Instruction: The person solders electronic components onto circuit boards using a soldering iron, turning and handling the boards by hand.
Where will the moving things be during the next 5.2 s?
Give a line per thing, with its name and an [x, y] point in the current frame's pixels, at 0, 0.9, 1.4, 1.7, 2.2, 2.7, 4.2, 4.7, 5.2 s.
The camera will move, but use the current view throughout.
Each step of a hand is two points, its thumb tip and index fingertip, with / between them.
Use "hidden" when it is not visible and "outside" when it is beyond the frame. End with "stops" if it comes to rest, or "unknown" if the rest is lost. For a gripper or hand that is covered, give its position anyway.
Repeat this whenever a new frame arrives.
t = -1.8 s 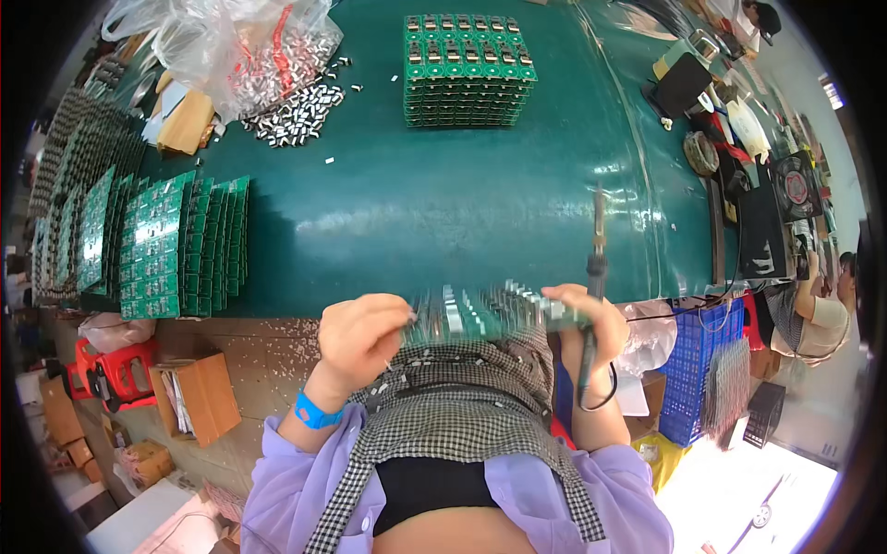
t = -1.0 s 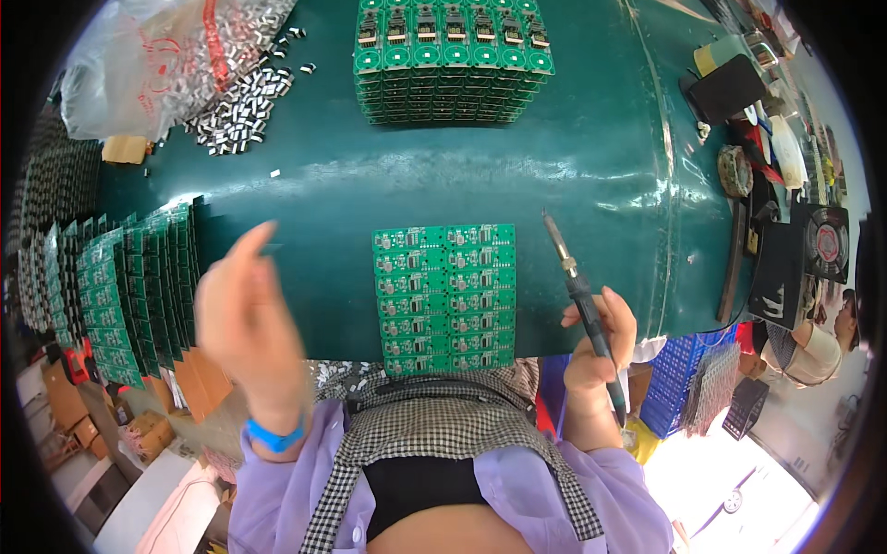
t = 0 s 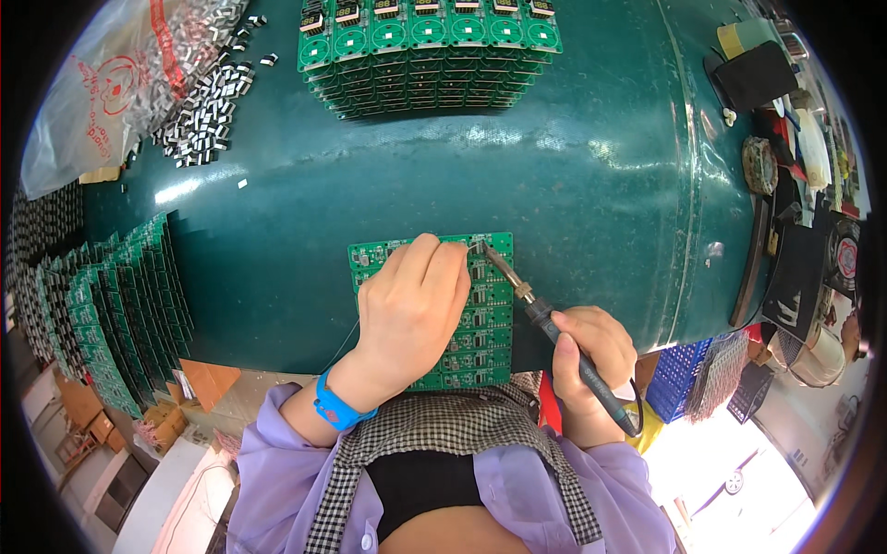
soldering iron: [547, 321] [547, 342] [538, 346] [551, 345] [544, 363] [533, 362] [531, 396] [531, 408] [527, 416]
thin solder wire: [471, 247] [473, 266] [464, 272] [459, 275] hidden hidden [475, 328] [475, 343] hidden
left hand: [453, 260]/[458, 254] [458, 288]/[458, 277] [459, 286]/[466, 284] [444, 284]/[450, 276] [454, 305]/[458, 298] [462, 303]/[467, 293] [463, 336]/[466, 332] [459, 352]/[462, 349] [462, 356]/[466, 353]
right hand: [554, 329]/[559, 316] [560, 350]/[561, 337] [551, 359]/[552, 346] [563, 355]/[565, 344] [553, 372]/[558, 361] [544, 371]/[548, 362] [541, 401]/[544, 396] [542, 412]/[544, 407] [537, 421]/[539, 415]

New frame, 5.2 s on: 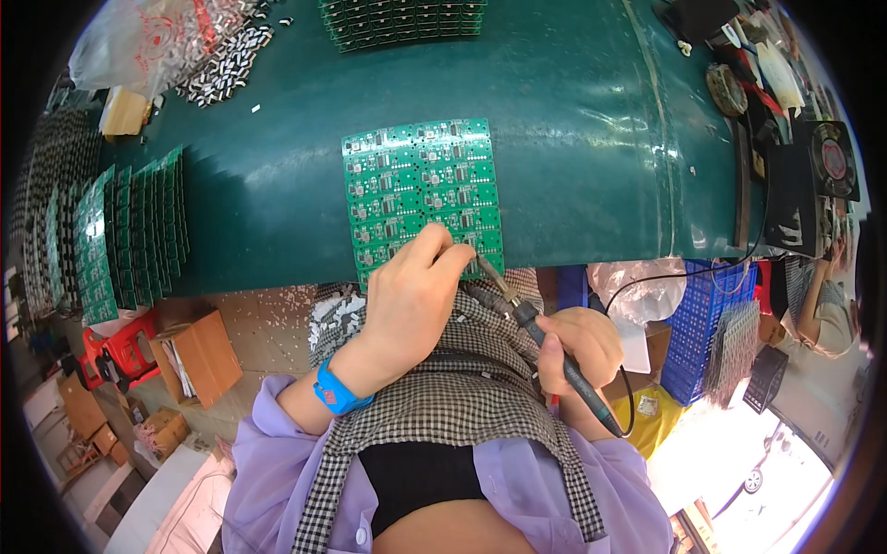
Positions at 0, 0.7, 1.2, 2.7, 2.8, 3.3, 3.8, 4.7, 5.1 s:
soldering iron: [532, 323] [529, 339] [529, 251] [458, 224] [455, 222] [461, 232] [457, 231] [459, 257] [466, 278]
thin solder wire: hidden hidden hidden [391, 166] [394, 167] hidden hidden hidden [396, 214]
left hand: [456, 265]/[459, 254] [463, 281]/[469, 275] [245, 144]/[244, 138] [381, 178]/[375, 169] [382, 179]/[376, 171] [383, 178]/[379, 171] [384, 183]/[381, 174] [388, 201]/[383, 197] [384, 223]/[381, 215]
right hand: [544, 330]/[545, 319] [542, 348]/[541, 338] [525, 284]/[541, 252] [479, 238]/[474, 218] [476, 236]/[471, 216] [481, 247]/[475, 226] [474, 248]/[469, 225] [478, 274]/[472, 255] [487, 290]/[481, 271]

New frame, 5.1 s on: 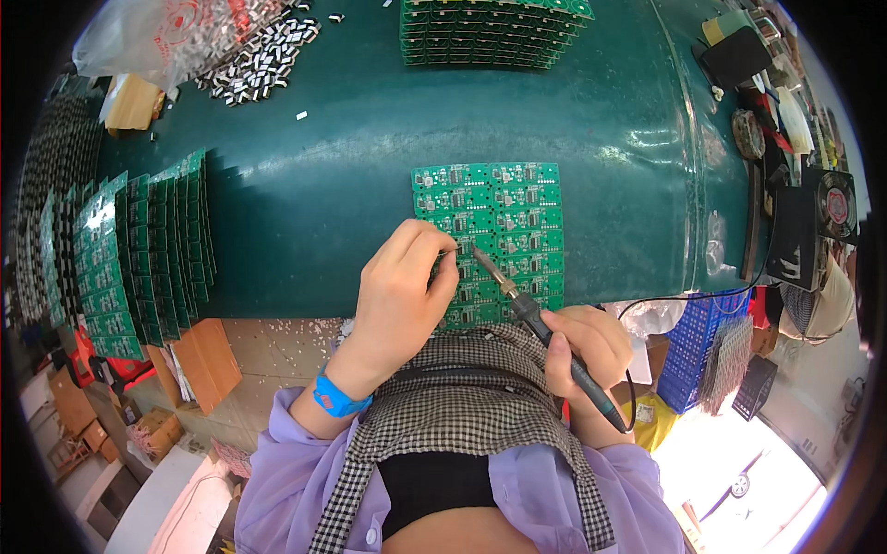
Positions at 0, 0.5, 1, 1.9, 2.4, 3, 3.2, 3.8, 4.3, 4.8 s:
soldering iron: [534, 317] [526, 325] [530, 317] [527, 342] [529, 352] [529, 352] [527, 352] [533, 371] [528, 368] [525, 375]
thin solder wire: [462, 248] hidden hidden hidden [463, 288] [463, 295] [464, 297] [464, 304] [465, 303] hidden
left hand: [447, 256]/[448, 248] [447, 260]/[449, 254] [446, 259]/[450, 251] [453, 283]/[453, 277] [448, 297]/[449, 290] [452, 299]/[452, 292] [453, 297]/[453, 290] [446, 315]/[448, 308] [446, 313]/[448, 307] [454, 318]/[455, 311]
right hand: [552, 328]/[550, 313] [545, 340]/[542, 324] [544, 332]/[545, 313] [542, 355]/[540, 342] [545, 367]/[544, 353] [546, 364]/[545, 353] [543, 365]/[540, 353] [550, 384]/[546, 372] [543, 380]/[540, 369] [540, 385]/[537, 375]

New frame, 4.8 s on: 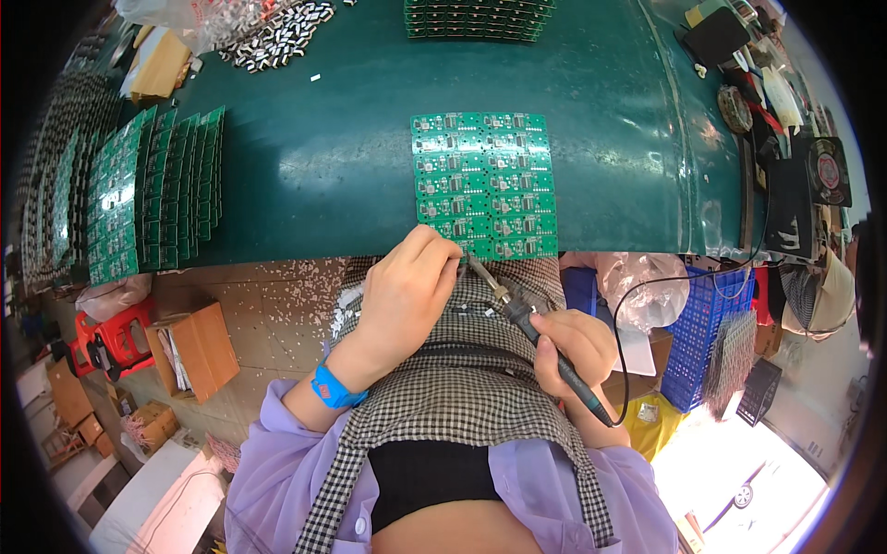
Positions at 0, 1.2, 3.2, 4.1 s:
soldering iron: [525, 320] outside [588, 189] [564, 182]
green circuit board panel: [485, 186] [133, 172] [105, 186] [105, 186]
green circuit board panel: hidden outside [497, 224] [493, 224]
left hand: [451, 263]/[452, 254] [96, 248]/[96, 228] [403, 234]/[408, 223] [399, 238]/[407, 224]
right hand: [541, 333]/[538, 317] outside [549, 217]/[566, 194] [544, 218]/[542, 187]

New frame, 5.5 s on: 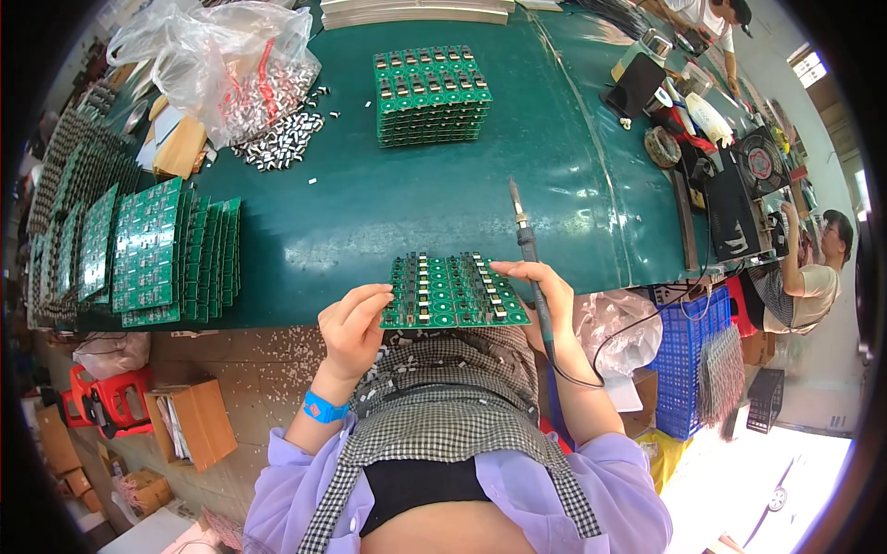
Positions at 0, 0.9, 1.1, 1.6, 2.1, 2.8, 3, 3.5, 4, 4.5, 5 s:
soldering iron: [531, 256] [543, 261] [544, 261] [545, 268] [544, 270] [542, 268] [540, 266] [541, 262] [544, 278] [539, 268] [544, 261]
green circuit board panel: [453, 291] [465, 288] [465, 289] [463, 301] [463, 307] [462, 307] [460, 303] [458, 295] stops
left hand: [381, 306]/[385, 295] [395, 305]/[397, 293] [393, 305]/[397, 294] [411, 336]/[434, 305] [403, 326]/[430, 303] [400, 305]/[428, 281] [399, 304]/[424, 275] [382, 304]/[385, 296] stops
right hand: [501, 290]/[512, 271] [514, 288]/[522, 271] [517, 285]/[523, 271] [515, 292]/[521, 280] [513, 298]/[519, 284] [512, 295]/[518, 281] [509, 291]/[516, 276] [511, 291]/[520, 274] [521, 319]/[531, 300] [516, 300]/[521, 285] [515, 300]/[522, 275]

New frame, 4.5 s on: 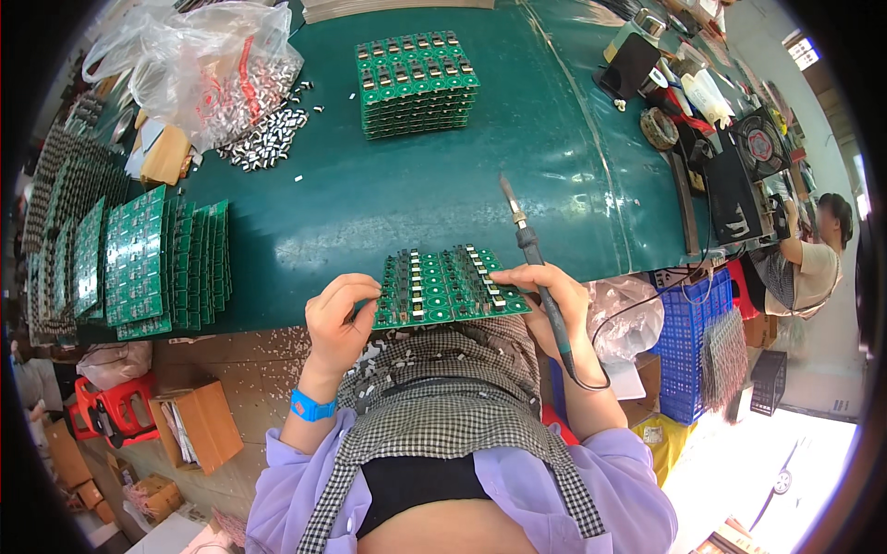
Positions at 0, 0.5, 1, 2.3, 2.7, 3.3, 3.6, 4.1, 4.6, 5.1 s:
soldering iron: [534, 258] [539, 250] [539, 269] [529, 237] [539, 244] [504, 237] [495, 234] [534, 238] [535, 238] [553, 240]
green circuit board panel: [448, 287] [446, 288] [443, 288] [443, 278] [455, 287] [448, 307] [444, 303] [438, 242] [440, 245] [446, 229]
left hand: [373, 299]/[373, 292] [370, 299]/[372, 293] [369, 301]/[371, 295] [365, 292]/[366, 285] [389, 302]/[385, 295] [378, 324]/[377, 319] [375, 323]/[375, 318] [390, 247]/[379, 247] [289, 258]/[303, 261] [421, 202]/[420, 195]
right hand: [511, 290]/[516, 275] [510, 291]/[517, 266] [502, 317]/[523, 295] [504, 274]/[507, 255] [504, 280]/[522, 257] [497, 280]/[485, 251] [497, 272]/[481, 250] [496, 263]/[514, 243] [509, 261]/[516, 252] [582, 263]/[563, 229]

